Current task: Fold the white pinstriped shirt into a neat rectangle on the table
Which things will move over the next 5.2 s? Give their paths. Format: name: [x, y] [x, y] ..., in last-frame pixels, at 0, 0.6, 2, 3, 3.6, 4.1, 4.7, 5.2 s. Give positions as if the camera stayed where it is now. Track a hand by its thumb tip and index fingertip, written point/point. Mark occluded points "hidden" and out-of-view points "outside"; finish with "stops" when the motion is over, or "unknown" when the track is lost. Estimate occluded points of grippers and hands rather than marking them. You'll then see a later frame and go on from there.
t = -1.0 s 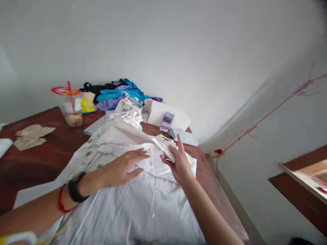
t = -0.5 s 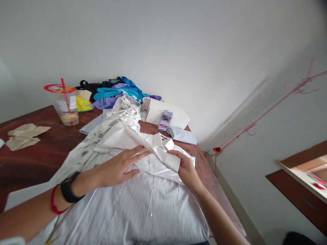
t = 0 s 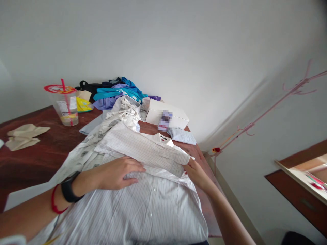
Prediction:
white pinstriped shirt: [142, 192] [142, 191] [146, 190] [142, 189] [145, 203] [166, 223] [183, 204] [191, 204]
left hand: [138, 182]/[147, 173] [134, 167]/[135, 157] [137, 157]/[144, 149] [130, 160]/[135, 149] [147, 200]/[149, 177] [150, 210]/[157, 188] [125, 170]/[142, 172] [138, 167]/[143, 172]
right hand: [179, 161]/[177, 165] [191, 161]/[187, 162] [191, 168]/[191, 168] [193, 175]/[193, 172] [198, 243]/outside [233, 226]/[237, 239] [233, 198]/[231, 195] outside/[130, 237]

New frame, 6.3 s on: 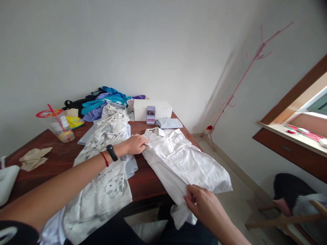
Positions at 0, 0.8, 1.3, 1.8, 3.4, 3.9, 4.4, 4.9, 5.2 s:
left hand: [143, 145]/[143, 149] [145, 138]/[142, 139] [152, 135]/[148, 137] [147, 142]/[147, 141] [143, 141]/[140, 145] [144, 141]/[139, 145] [143, 141]/[139, 144] [158, 158]/[160, 146] [158, 161]/[160, 149]
right hand: [188, 197]/[190, 204] [206, 184]/[202, 183] [209, 187]/[219, 202] [211, 201]/[214, 208] [230, 210]/[229, 212] unknown

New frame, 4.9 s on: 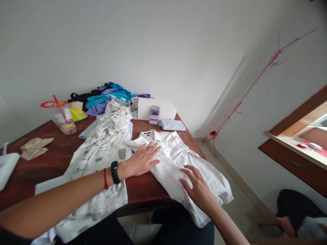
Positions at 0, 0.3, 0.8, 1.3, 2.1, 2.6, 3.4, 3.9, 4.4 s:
white pinstriped shirt: [181, 170] [182, 168] [183, 170] [183, 168] [162, 167] [163, 169] [156, 167] [152, 168] [156, 172]
left hand: [158, 160]/[161, 148] [158, 163]/[161, 151] [148, 148]/[141, 136] [146, 142]/[142, 135] [117, 131]/[124, 125] [151, 133]/[160, 129] [138, 125]/[140, 129] [125, 128]/[129, 132] unknown
right hand: [182, 179]/[179, 171] [167, 191]/[164, 172] unknown

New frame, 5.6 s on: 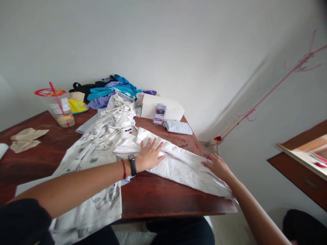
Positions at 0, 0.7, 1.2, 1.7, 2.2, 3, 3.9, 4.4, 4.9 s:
white pinstriped shirt: [174, 165] [169, 159] [167, 157] [168, 159] [174, 163] [181, 169] [180, 168] [178, 167] [175, 167]
left hand: [165, 157]/[162, 143] [131, 144]/[135, 136] [137, 144]/[137, 140] unknown
right hand: [203, 161]/[203, 158] [213, 184]/[214, 178] [223, 183]/[223, 187] [237, 198]/[236, 204] [240, 204]/[240, 201] [241, 195]/[240, 201] [207, 180]/[207, 168] [197, 177]/[199, 167] [217, 182]/[220, 177]

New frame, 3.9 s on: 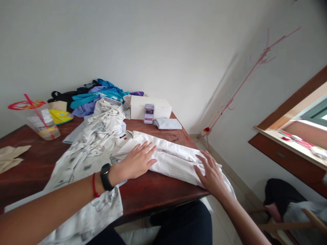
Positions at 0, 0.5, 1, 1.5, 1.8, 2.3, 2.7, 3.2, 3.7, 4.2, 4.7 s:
white pinstriped shirt: [173, 161] [172, 161] [169, 161] [168, 163] [172, 166] [172, 164] [174, 166] [175, 168] [180, 175] [174, 174] [168, 167]
left hand: [154, 159]/[156, 146] [150, 152]/[149, 142] [144, 143]/[144, 137] [142, 142]/[143, 134] [145, 136]/[148, 128] [156, 156]/[161, 145] [156, 153]/[160, 144] [149, 148]/[154, 140] [158, 163]/[165, 152] [191, 228]/[193, 189] [196, 199]/[194, 178]
right hand: [197, 166]/[196, 157] [190, 167]/[191, 157] [207, 167]/[209, 163] [190, 152]/[190, 148] [192, 163]/[193, 163] [201, 169]/[205, 175] [216, 178]/[209, 171] [220, 179]/[212, 173] [242, 191]/[237, 197] [220, 172]/[216, 173] [218, 163]/[206, 157]

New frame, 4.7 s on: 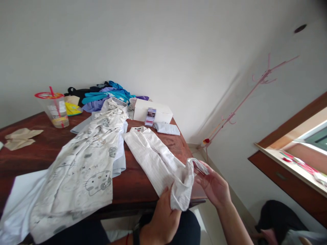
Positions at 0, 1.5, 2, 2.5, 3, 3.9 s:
white pinstriped shirt: [160, 166] [155, 159] [153, 161] [155, 163] [155, 181] [154, 160]
left hand: [182, 197]/[183, 179] [150, 185]/[165, 176] [167, 203]/[173, 181] [162, 197]/[170, 190] [132, 199]/[144, 194] [142, 152]/[139, 144]
right hand: [206, 167]/[197, 162] [172, 148]/[172, 155] [172, 151]/[174, 152] [185, 175]/[182, 165] [175, 202]/[170, 198] [172, 156]/[172, 165]

